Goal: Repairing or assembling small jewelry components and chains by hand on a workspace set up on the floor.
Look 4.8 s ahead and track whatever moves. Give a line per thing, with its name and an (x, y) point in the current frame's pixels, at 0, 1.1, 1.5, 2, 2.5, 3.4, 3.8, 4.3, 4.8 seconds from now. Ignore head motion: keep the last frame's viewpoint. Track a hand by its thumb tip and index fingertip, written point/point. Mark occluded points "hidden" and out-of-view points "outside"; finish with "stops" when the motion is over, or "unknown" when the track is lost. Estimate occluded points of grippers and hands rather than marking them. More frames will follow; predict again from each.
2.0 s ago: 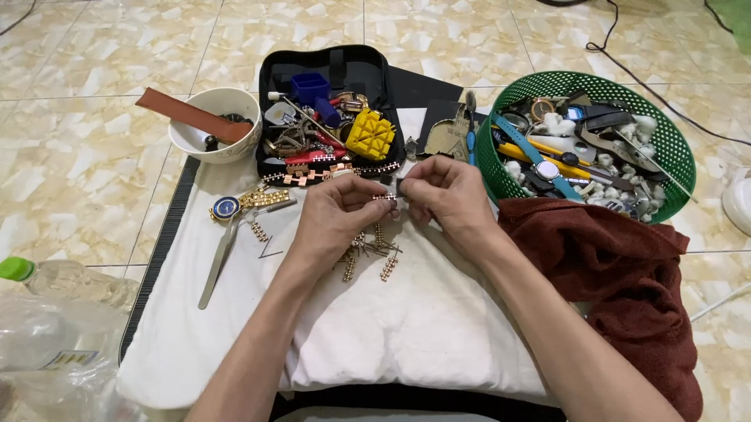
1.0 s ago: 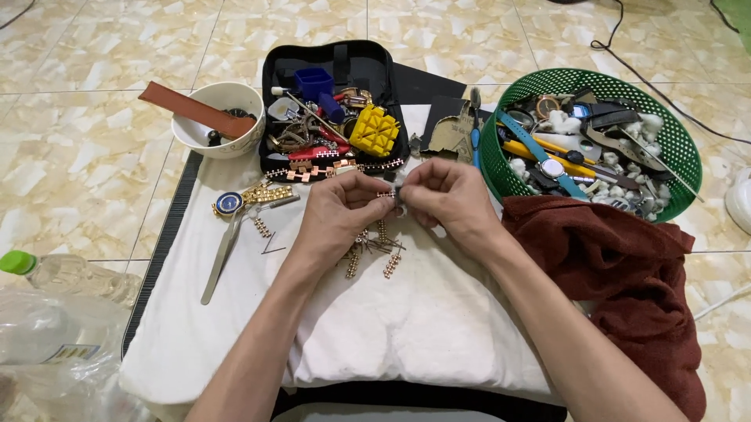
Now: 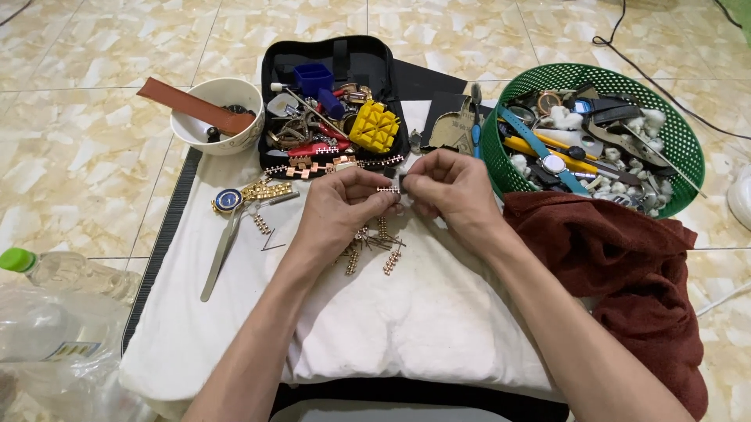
small black abrasive pad: (401, 183) (414, 171) (399, 187) (411, 174) (402, 185) stops
left hand: (393, 199)/(392, 182) (395, 199)/(393, 181) (396, 199)/(392, 182) (396, 197)/(394, 179) (395, 197)/(394, 167) (405, 207)/(400, 169) (399, 200)/(398, 169) (384, 182)/(394, 171) (379, 177)/(393, 159)
right hand: (407, 182)/(408, 175) (420, 173)/(421, 165) (404, 189)/(405, 180) (415, 174)/(417, 168) (405, 185)/(409, 177) stops

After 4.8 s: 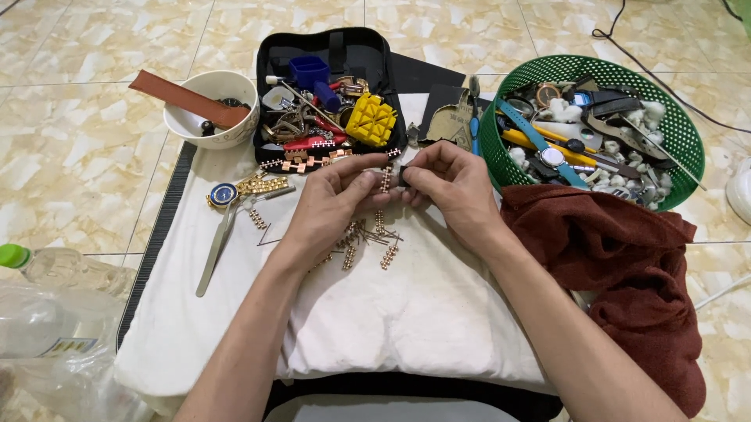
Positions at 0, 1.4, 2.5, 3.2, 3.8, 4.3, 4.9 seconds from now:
left hand: (375, 170)/(390, 152) (371, 179)/(387, 157) (385, 182)/(387, 169) stops

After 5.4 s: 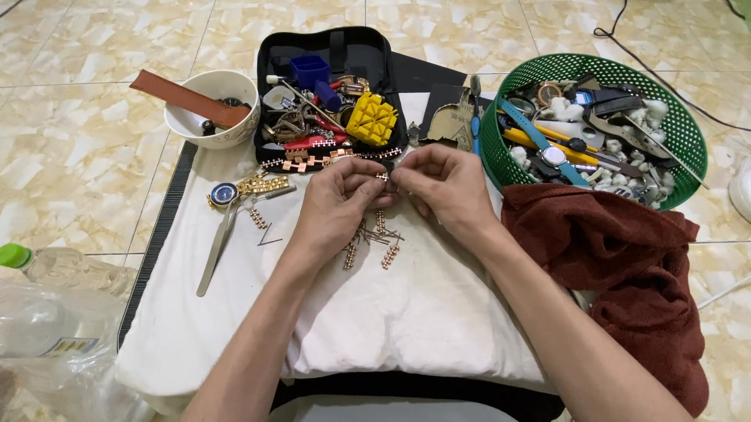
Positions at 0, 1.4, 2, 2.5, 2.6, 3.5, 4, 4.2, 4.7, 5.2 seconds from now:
small black abrasive pad: (392, 173) (411, 161) (398, 170) (402, 167) (397, 175) (392, 203) stops
right hand: (398, 177)/(397, 167) (417, 160)/(418, 153) (399, 172)/(402, 163) (408, 166)/(410, 159) (400, 175)/(403, 165) (401, 188)/(397, 183) (406, 164)/(401, 166) (405, 164)/(400, 166) (400, 182)/(400, 159) (404, 179)/(398, 164)

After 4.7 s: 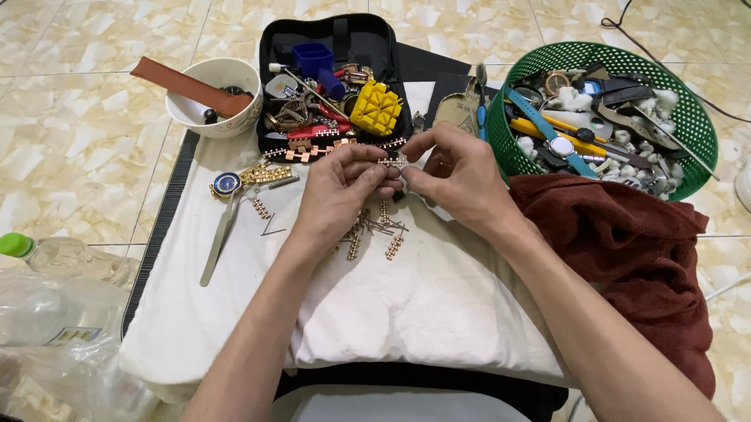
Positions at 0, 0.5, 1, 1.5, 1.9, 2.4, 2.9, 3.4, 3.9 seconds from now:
rose-gold watch band segment: (392, 163) (392, 161) (390, 161) (390, 157) (384, 160) (372, 149) (344, 126) (326, 130) hidden
left hand: (382, 166)/(386, 153) (383, 165)/(386, 152) (381, 165)/(384, 152) (383, 162)/(376, 144) (378, 163)/(382, 147) (369, 158)/(364, 145) (311, 139)/(304, 128) (304, 145)/(297, 134) (293, 151)/(282, 134)
right hand: (405, 171)/(405, 148) (409, 168)/(403, 153) (401, 168)/(399, 153) (404, 164)/(398, 155) (404, 167)/(395, 158) (382, 153)/(383, 140) (360, 130)/(361, 119) (339, 135)/(340, 127) (333, 132)/(338, 124)

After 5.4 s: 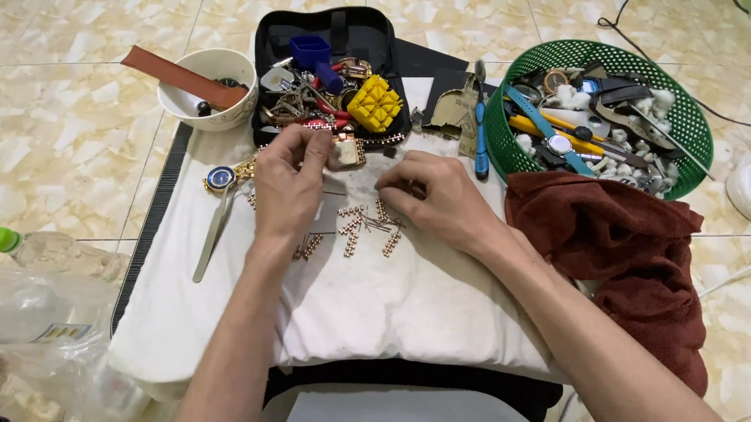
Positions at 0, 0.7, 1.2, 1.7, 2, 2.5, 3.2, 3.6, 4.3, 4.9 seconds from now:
small black abrasive pad: (390, 152) (390, 152) (390, 152) (390, 152) (382, 186) (388, 161) (393, 160) (393, 164) (396, 166) (390, 170)
rose-gold watch band segment: (351, 211) (347, 212) (363, 162) (367, 168) (363, 167) (370, 162) (380, 162) (380, 165) stops
left hand: (328, 127)/(336, 151) (338, 169)/(349, 160) (367, 176)/(365, 154) (361, 174)/(364, 162) (361, 172)/(365, 158) (367, 172)/(369, 157) (379, 174)/(376, 157) (377, 179)/(378, 159) (376, 175)/(379, 161) (380, 181)/(379, 166)
right hand: (388, 192)/(377, 186) (354, 210)/(355, 211) (368, 166)/(372, 148) (388, 169)/(382, 159) (387, 183)/(383, 177) (395, 161)/(382, 149) (393, 161)/(389, 146) (396, 166)/(390, 154) (399, 164)/(397, 152) (394, 169)/(389, 158)

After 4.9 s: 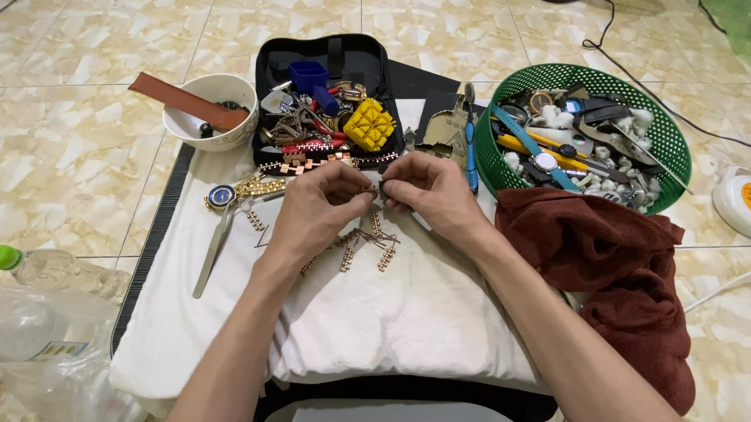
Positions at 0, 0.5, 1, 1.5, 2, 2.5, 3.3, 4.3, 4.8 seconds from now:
small black abrasive pad: (384, 189) (381, 190) (383, 186) (393, 175) (380, 193) (380, 192) (388, 188) (386, 188) (393, 171)
right hand: (387, 188)/(383, 177) (387, 192)/(385, 181) (390, 190)/(387, 179) (397, 178)/(393, 163) (378, 196)/(381, 189) (379, 197)/(389, 189) (387, 189)/(385, 174) (385, 188)/(385, 176) (394, 176)/(393, 163)

